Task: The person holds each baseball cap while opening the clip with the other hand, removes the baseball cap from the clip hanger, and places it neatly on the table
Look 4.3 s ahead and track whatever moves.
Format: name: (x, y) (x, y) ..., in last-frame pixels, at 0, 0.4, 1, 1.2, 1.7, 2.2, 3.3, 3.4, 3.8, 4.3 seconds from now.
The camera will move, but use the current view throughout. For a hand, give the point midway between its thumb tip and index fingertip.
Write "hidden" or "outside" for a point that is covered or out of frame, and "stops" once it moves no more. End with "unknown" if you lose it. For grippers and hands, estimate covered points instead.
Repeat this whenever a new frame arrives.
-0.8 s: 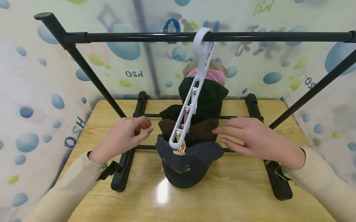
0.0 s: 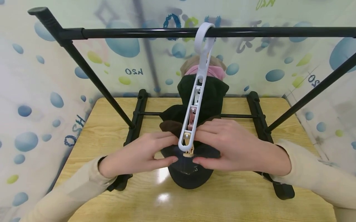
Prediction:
navy baseball cap: (190, 166) (192, 166) (191, 165) (191, 163) (189, 160) (190, 162) (178, 167) (173, 167) (155, 167) (142, 152)
left hand: (176, 153) (184, 155) (185, 158) (183, 158) (184, 156) (184, 155) (156, 160) (150, 159) (132, 158) (112, 146)
right hand: (187, 151) (186, 157) (188, 156) (188, 156) (187, 153) (188, 153) (202, 150) (202, 152) (207, 149) (212, 142)

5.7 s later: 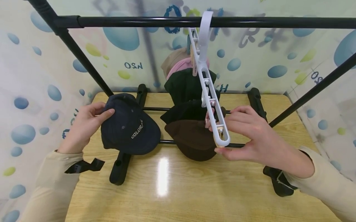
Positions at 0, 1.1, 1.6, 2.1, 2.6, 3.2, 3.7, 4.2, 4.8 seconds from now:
navy baseball cap: (128, 125) (148, 139) (150, 143) stops
left hand: (111, 111) (113, 129) (112, 126) (120, 126) (138, 127) (142, 130) (147, 133) stops
right hand: (209, 140) (210, 141) (209, 141) (213, 141) (218, 140) (232, 140) (220, 121) (196, 128) (193, 127)

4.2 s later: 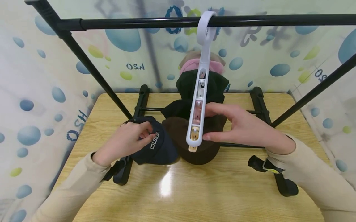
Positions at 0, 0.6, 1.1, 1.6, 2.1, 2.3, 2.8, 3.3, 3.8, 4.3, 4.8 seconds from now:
brown baseball cap: (192, 141) (192, 141) (192, 141) (199, 149) (200, 148) (193, 148) (184, 153) (177, 152) (157, 146) (135, 128) (146, 131)
white clip hanger: (203, 72) (202, 73) (202, 73) (202, 73) (203, 72) (204, 72) (205, 70) (208, 69) stops
left hand: (150, 136) (151, 135) (171, 136) (186, 141) (190, 138) (185, 147) (173, 150) (161, 146) (136, 133) (123, 113) (134, 113)
right hand: (198, 127) (195, 127) (189, 125) (189, 124) (191, 121) (193, 120) (205, 117) (220, 117) (230, 117) stops

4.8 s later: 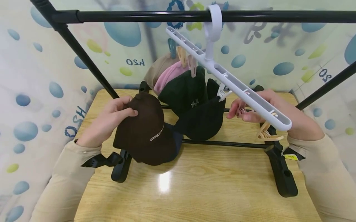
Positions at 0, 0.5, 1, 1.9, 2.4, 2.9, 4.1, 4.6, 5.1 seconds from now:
brown baseball cap: (146, 131) (156, 129) (160, 132) (159, 136) (154, 136) (152, 136) (150, 137) (149, 137) (154, 152)
white clip hanger: (213, 67) (213, 68) (214, 67) (213, 67) (213, 67) (216, 68) hidden (220, 69) (218, 71)
left hand: (134, 111) (145, 113) (150, 117) (137, 125) (130, 125) (128, 126) (128, 127) (126, 128) (118, 119)

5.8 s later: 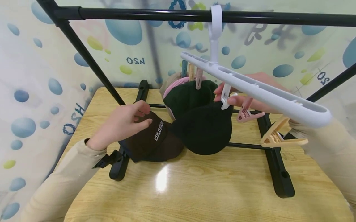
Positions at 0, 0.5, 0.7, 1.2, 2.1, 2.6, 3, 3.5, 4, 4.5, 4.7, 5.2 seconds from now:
black baseball cap: (205, 129) (205, 129) (204, 129) (203, 130) (197, 133) (186, 142) (180, 141) (173, 137) (165, 136) (157, 133) (156, 132) (152, 126)
white clip hanger: (219, 71) (218, 71) (217, 71) (217, 71) (214, 71) (215, 70) (216, 69) (219, 69) (225, 67) (237, 68) (244, 68) (248, 68)
left hand: (147, 117) (170, 125) (175, 123) (189, 120) (196, 117) (192, 124) (182, 122) (168, 117) (154, 116) (144, 113) (143, 112) (146, 105)
right hand: (225, 96) (225, 103) (225, 102) (220, 97) (217, 101) (219, 96) (221, 96) (225, 97) (233, 94) (248, 94) (253, 93) (254, 96)

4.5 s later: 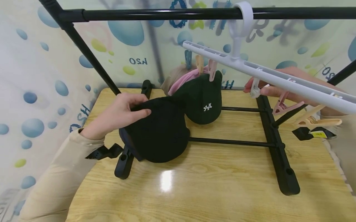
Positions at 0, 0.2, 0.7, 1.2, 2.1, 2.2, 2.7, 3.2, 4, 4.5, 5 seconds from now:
black baseball cap: (159, 129) (159, 129) (155, 124) (161, 127) (163, 132) (163, 132) (162, 133) (164, 136) stops
white clip hanger: (239, 64) (245, 64) (249, 64) (249, 64) (249, 64) (249, 65) (249, 64) (248, 65) (249, 67) stops
left hand: (147, 111) (146, 111) (149, 104) (154, 108) (141, 119) (141, 119) (139, 120) (133, 112) (157, 106) (169, 103) (179, 101)
right hand: (250, 90) (255, 89) (256, 92) (256, 91) (257, 91) (257, 91) (256, 91) (254, 93) unknown

